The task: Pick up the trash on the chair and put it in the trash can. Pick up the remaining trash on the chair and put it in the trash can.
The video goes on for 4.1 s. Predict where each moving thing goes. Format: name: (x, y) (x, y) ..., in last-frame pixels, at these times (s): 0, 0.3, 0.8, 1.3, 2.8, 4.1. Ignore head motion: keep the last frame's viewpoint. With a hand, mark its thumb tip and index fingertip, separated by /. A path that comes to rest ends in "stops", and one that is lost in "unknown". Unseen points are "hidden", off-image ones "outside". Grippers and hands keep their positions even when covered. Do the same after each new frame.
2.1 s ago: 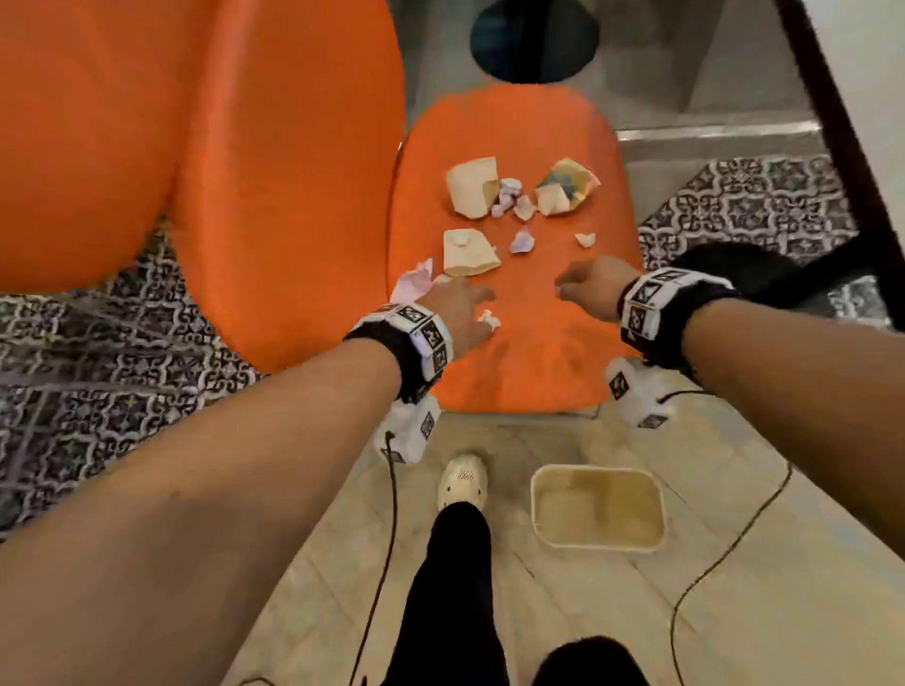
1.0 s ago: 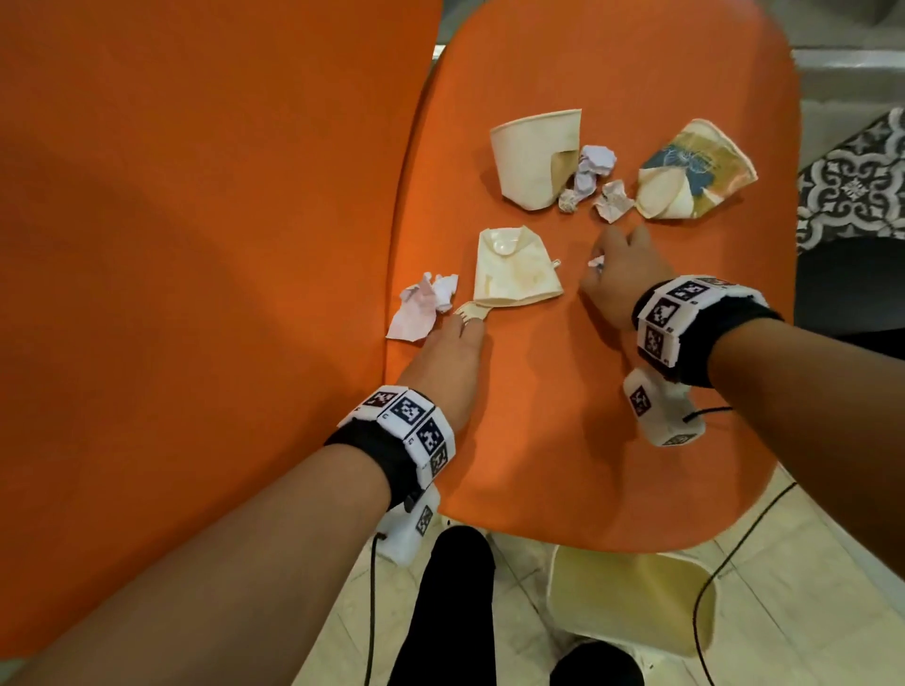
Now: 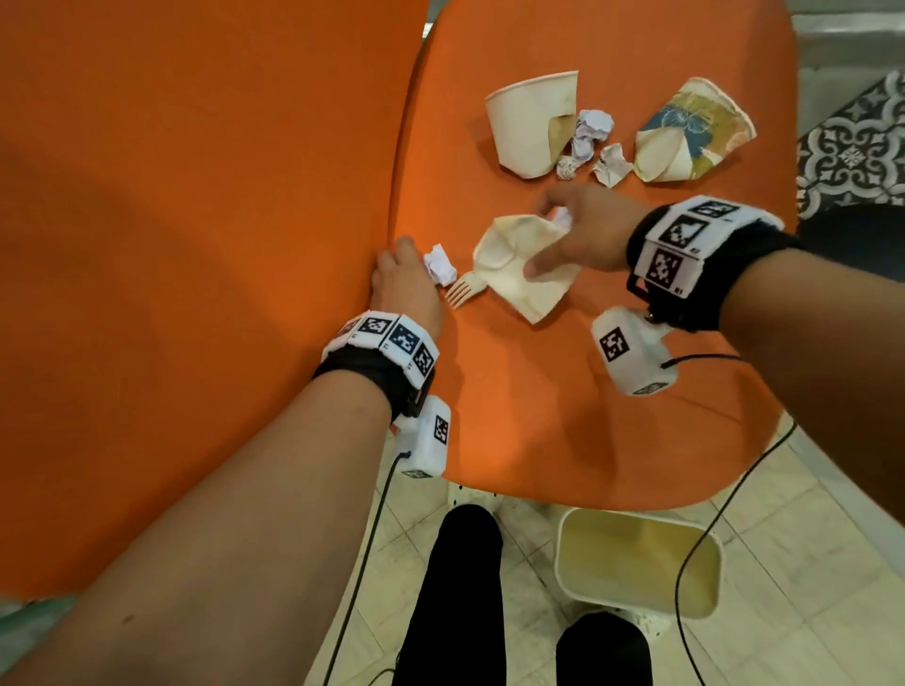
flattened cream paper cup: (525, 265) (519, 292) (538, 323) (537, 392) (610, 529) (610, 529)
small cream disposable fork: (465, 289) (471, 287) (492, 309) (504, 361) hidden hidden
crushed blue and yellow patterned cup: (692, 133) (692, 133) (692, 133) (692, 133) (692, 133) (651, 141)
crumpled pink paper: (437, 266) (453, 270) (474, 288) (445, 374) (628, 594) hidden
left hand: (420, 272)/(407, 241) (458, 290)/(451, 248) (491, 300)/(482, 277) (455, 396)/(455, 363) (663, 559)/(666, 542) (586, 76)/(525, 126)
right hand: (527, 269)/(534, 235) (517, 293)/(518, 263) (548, 333)/(558, 289) (565, 418)/(572, 423) (717, 564)/(713, 536) (618, 145)/(647, 131)

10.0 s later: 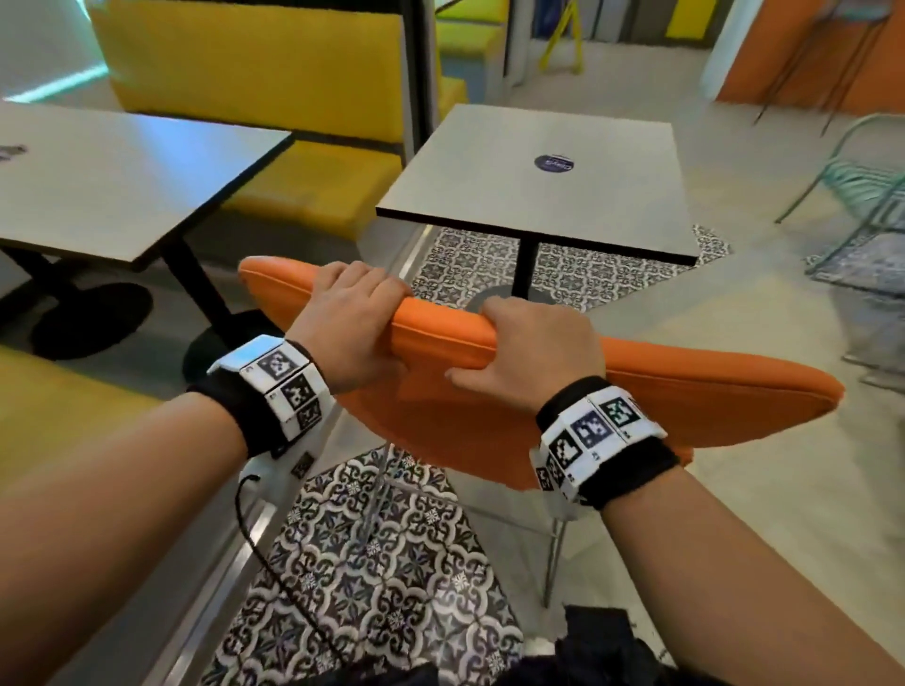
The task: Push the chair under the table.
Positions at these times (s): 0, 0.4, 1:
orange chair: (502, 389) (499, 325) (526, 254)
left hand: (402, 368)/(407, 297) (423, 285)/(428, 222) (485, 196)/(487, 152)
right hand: (445, 367)/(484, 332) (457, 277)/(497, 257) (514, 183)/(536, 169)

